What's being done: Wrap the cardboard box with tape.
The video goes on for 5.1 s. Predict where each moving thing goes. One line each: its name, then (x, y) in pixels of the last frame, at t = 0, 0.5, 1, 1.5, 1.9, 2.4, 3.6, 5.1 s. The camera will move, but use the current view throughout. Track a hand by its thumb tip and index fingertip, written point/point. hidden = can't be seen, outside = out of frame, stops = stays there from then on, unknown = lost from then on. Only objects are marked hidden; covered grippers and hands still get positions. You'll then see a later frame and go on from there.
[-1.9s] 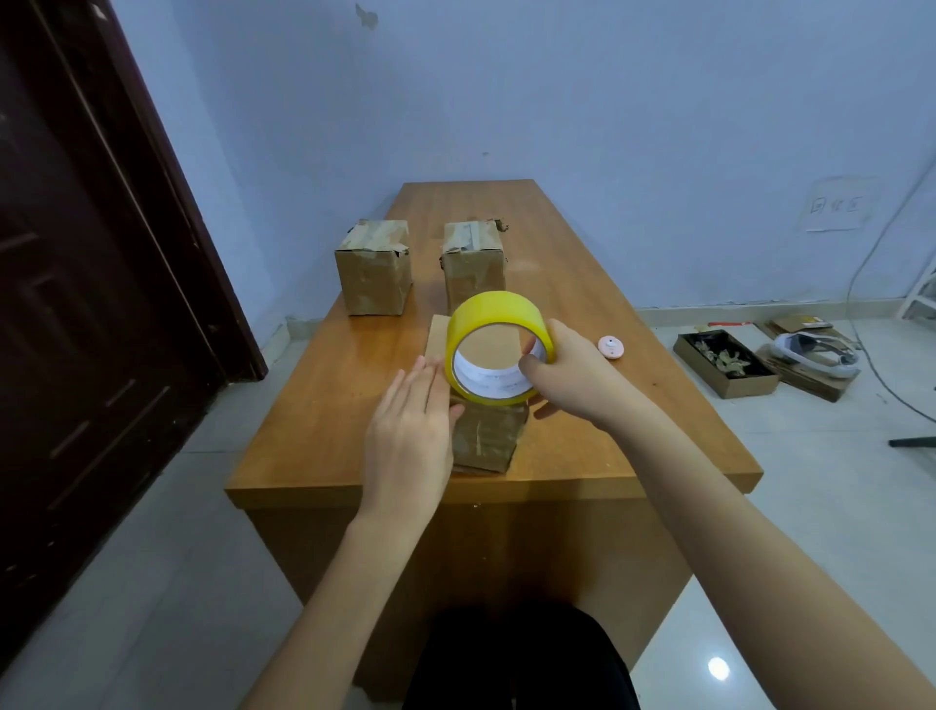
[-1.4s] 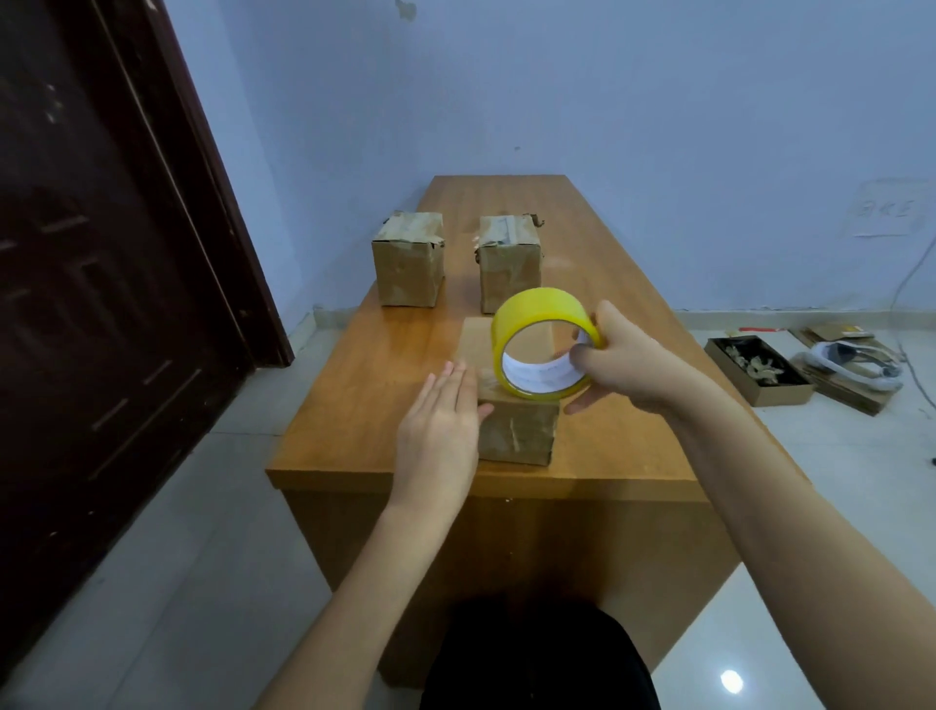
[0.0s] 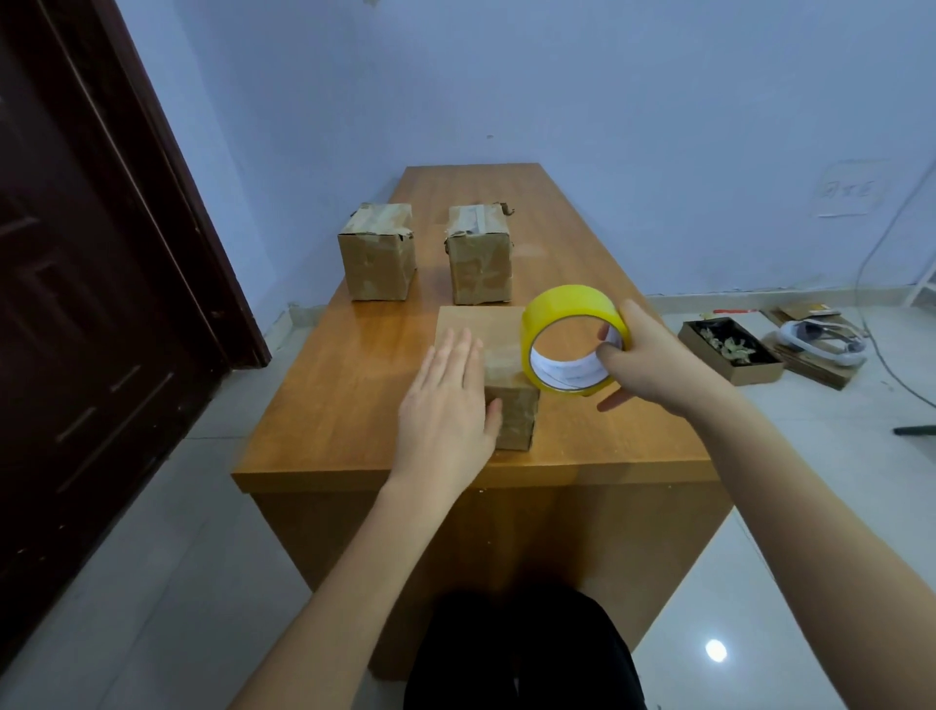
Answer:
yellow tape roll: (573, 340) (578, 344) (584, 388) (581, 389) (591, 345) (538, 317) (506, 314) (560, 371)
small cardboard box: (488, 376) (482, 376) (485, 375) (482, 371) (503, 363) (487, 375) (459, 378) (459, 372)
left hand: (490, 397)/(466, 344) (496, 388)/(481, 331) (513, 385)/(485, 318) (505, 423)/(521, 358) (514, 402)/(517, 345) (482, 391)/(457, 338) (454, 380)/(431, 315) (475, 378)/(469, 332)
right hand: (598, 339)/(600, 337) (602, 345)/(603, 347) (597, 396)/(597, 394) (593, 397)/(595, 395) (567, 367)/(574, 357) (547, 334)/(547, 320) (506, 340)/(515, 326) (562, 395)/(564, 388)

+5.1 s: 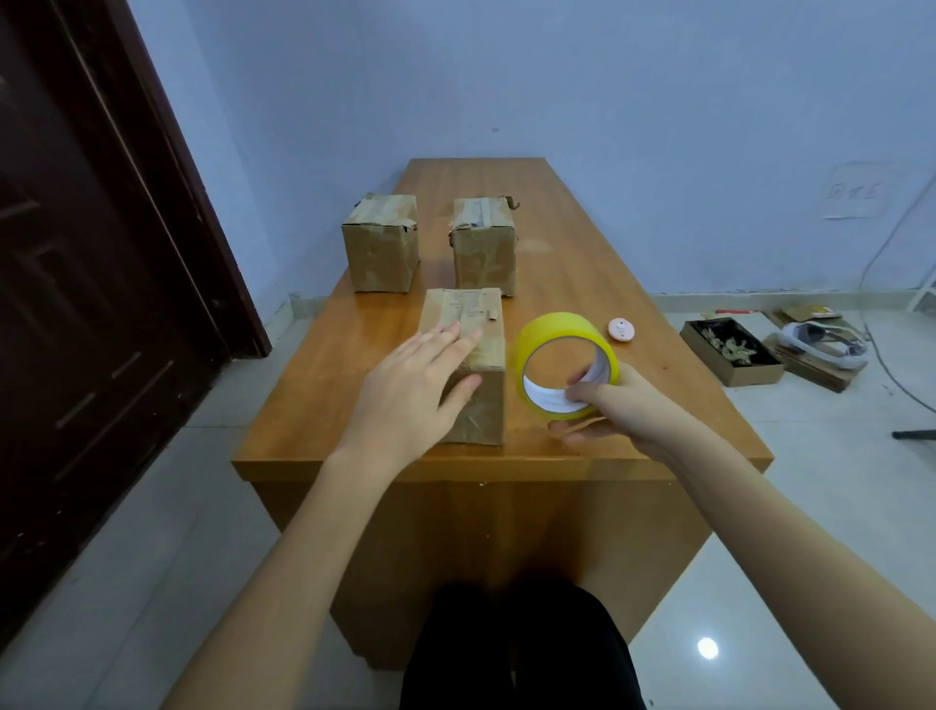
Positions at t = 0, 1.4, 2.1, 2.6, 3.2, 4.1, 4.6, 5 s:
yellow tape roll: (563, 366) (505, 314) (495, 324) (519, 321) (544, 321) (576, 333) (587, 372) (557, 296)
small cardboard box: (462, 365) (496, 374) (475, 377) (476, 373) (478, 372) (483, 369) (484, 368) (499, 360)
left hand: (478, 370)/(473, 325) (485, 375)/(450, 313) (448, 411)/(436, 363) (456, 394)/(449, 347) (502, 379)/(454, 339) (521, 383)/(517, 325) (521, 372)/(524, 322) (501, 354)/(488, 309)
right hand: (565, 390)/(567, 383) (542, 326)/(538, 312) (523, 332)/(521, 328) (531, 338)/(533, 327) (549, 341)/(549, 331) (598, 352)/(591, 336) (579, 397)/(575, 393) (540, 329)/(532, 336)

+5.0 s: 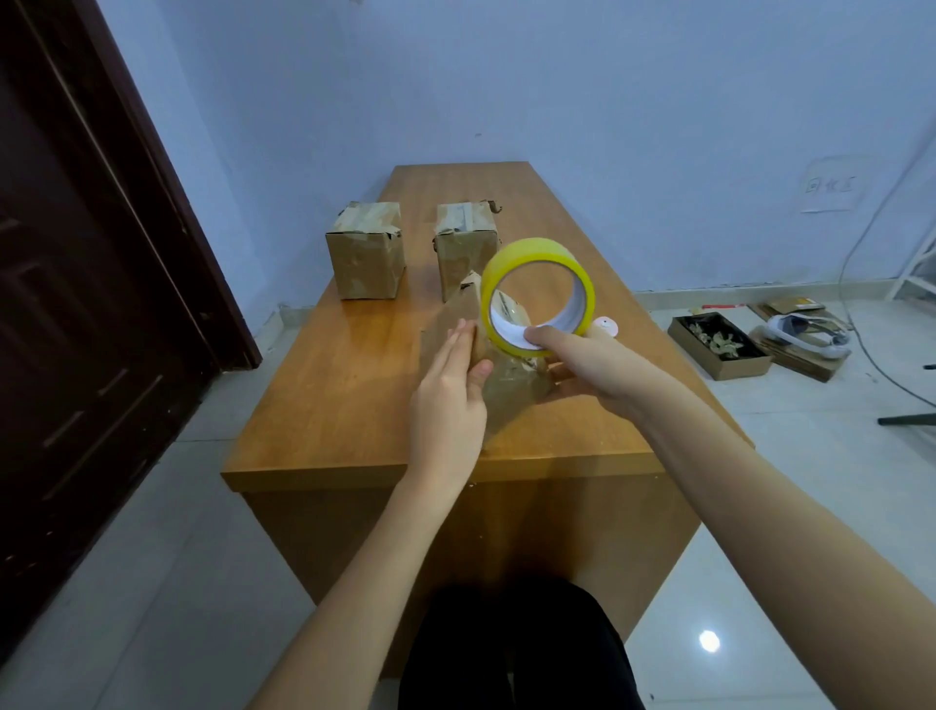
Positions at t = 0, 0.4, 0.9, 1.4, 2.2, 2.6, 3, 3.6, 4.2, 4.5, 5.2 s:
yellow tape roll: (537, 297) (525, 311) (480, 309) (517, 312) (527, 316) (536, 372) (533, 338) (507, 328) (468, 330) stops
small cardboard box: (483, 362) (479, 367) (462, 374) (450, 373) (451, 372) (442, 367) (452, 363) (467, 376) (457, 383) (457, 382) (464, 379)
left hand: (484, 357)/(469, 312) (455, 366)/(430, 317) (451, 393)/(420, 356) (445, 394)/(415, 357) (486, 393)/(453, 325) (472, 395)/(441, 339) (478, 366)/(434, 300) (447, 388)/(431, 323) (433, 405)/(413, 369) (434, 404)/(415, 370) (440, 404)/(421, 370)
right hand: (522, 330)/(514, 338) (535, 334)/(529, 331) (488, 333)/(495, 321) (544, 325)/(534, 309) (536, 341)/(537, 327) (523, 399)/(521, 395) (505, 367)/(504, 366) (527, 346)/(520, 329) (489, 349)/(496, 343) (476, 347)/(493, 332) (494, 337)/(498, 321)

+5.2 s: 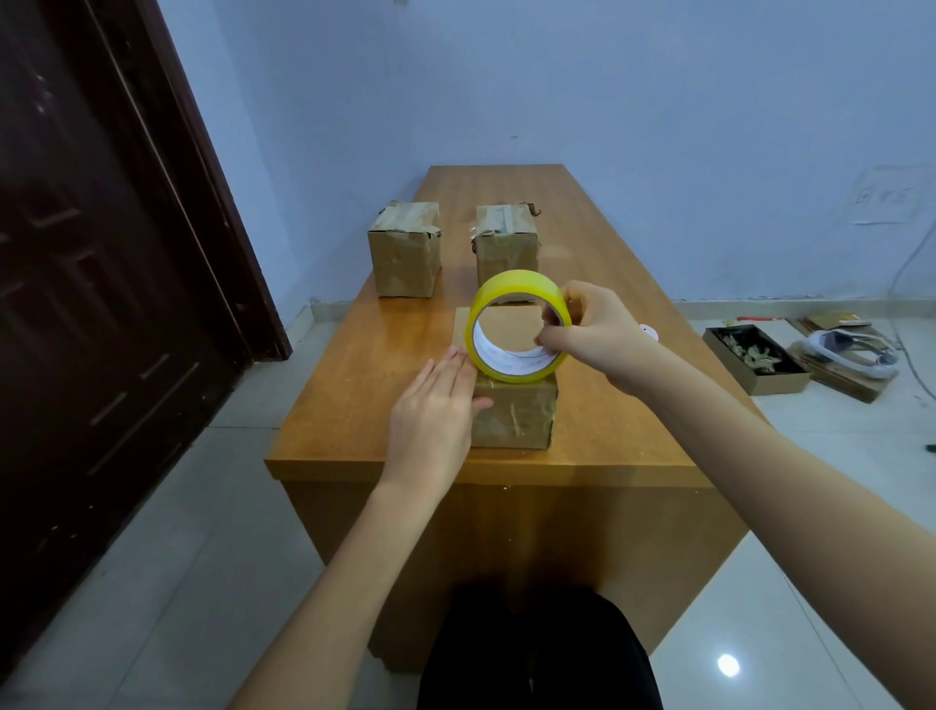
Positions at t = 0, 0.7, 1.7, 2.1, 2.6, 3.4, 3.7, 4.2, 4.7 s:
yellow tape roll: (518, 326) (582, 327) (653, 365) (681, 381) (670, 397) (653, 392) stops
left hand: (480, 404)/(463, 370) (488, 402)/(476, 360) (495, 402)/(486, 359) (494, 401)/(485, 361) (495, 401)/(486, 360) (504, 395)/(491, 353) (494, 401)/(488, 358) (499, 390)/(491, 345) (533, 390)/(537, 344)
right hand: (538, 340)/(544, 325) (607, 334)/(607, 321) (677, 370)/(678, 351) (699, 378)/(688, 358) (688, 394)/(670, 366) (622, 381)/(601, 308) (497, 393)/(488, 343) (566, 397)/(557, 347) (589, 406)/(593, 347)

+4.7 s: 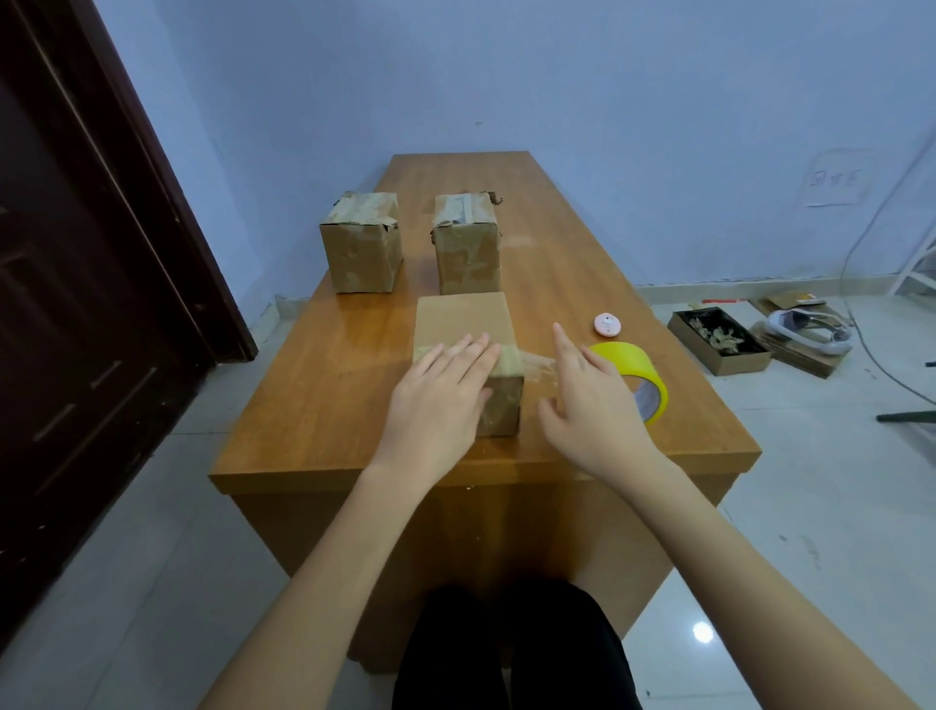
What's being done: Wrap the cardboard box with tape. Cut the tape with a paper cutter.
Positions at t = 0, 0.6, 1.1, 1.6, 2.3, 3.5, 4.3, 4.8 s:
small pink paper cutter: (607, 325) (607, 325) (607, 325) (615, 319) (616, 302) (614, 327) (560, 344) (530, 356)
left hand: (491, 387)/(494, 339) (489, 386)/(497, 341) (532, 377)/(541, 324) (523, 381)/(548, 356) (512, 391)/(527, 364) (512, 351)/(522, 347) (519, 380)/(518, 342) (515, 386)/(514, 344)
right hand: (548, 401)/(551, 340) (540, 457)/(545, 392) (525, 398)/(527, 346) (621, 310)/(622, 317) (612, 302)/(609, 327) (599, 307)/(590, 336) (555, 328)/(544, 316) (541, 352)/(529, 350)

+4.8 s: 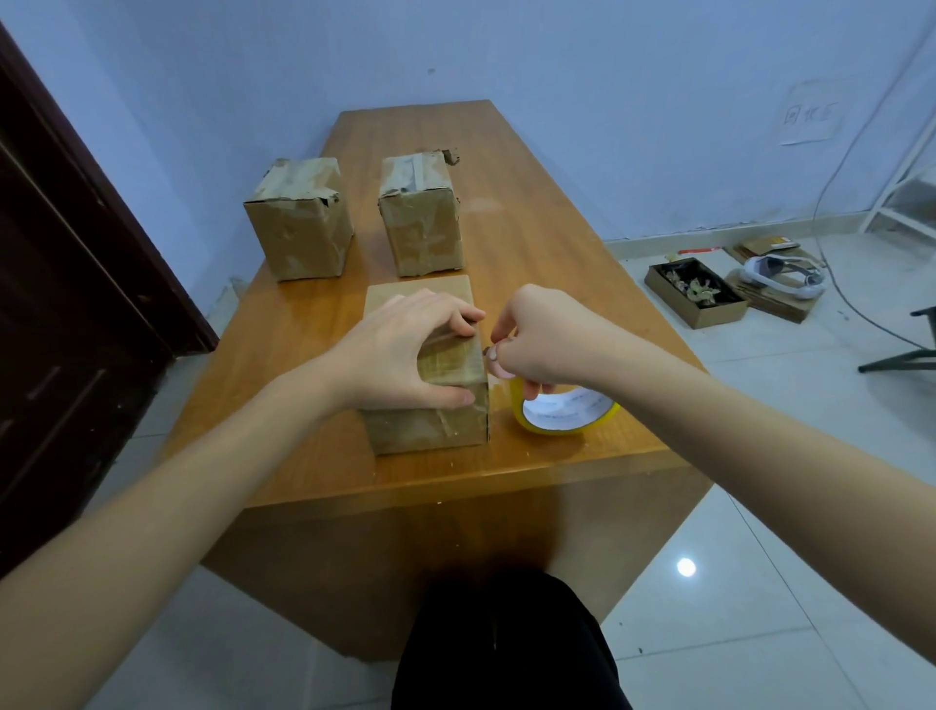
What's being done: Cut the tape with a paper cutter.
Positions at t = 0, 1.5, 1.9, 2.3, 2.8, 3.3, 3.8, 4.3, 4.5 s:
yellow tape roll: (565, 395) (565, 395) (565, 395) (565, 395) (565, 395) (565, 395) (565, 395) (582, 432) (581, 441)
small pink paper cutter: (496, 354) (556, 365) (607, 332) (656, 316) (636, 370) (647, 395) (647, 395) (647, 395) hidden
right hand: (509, 347)/(496, 344) (540, 344)/(522, 345) (584, 305)/(588, 306) (645, 313)/(658, 289) (633, 358)/(637, 356) (536, 273)/(532, 286) (503, 374)/(506, 382) (518, 366)/(516, 375) (523, 364)/(520, 371)

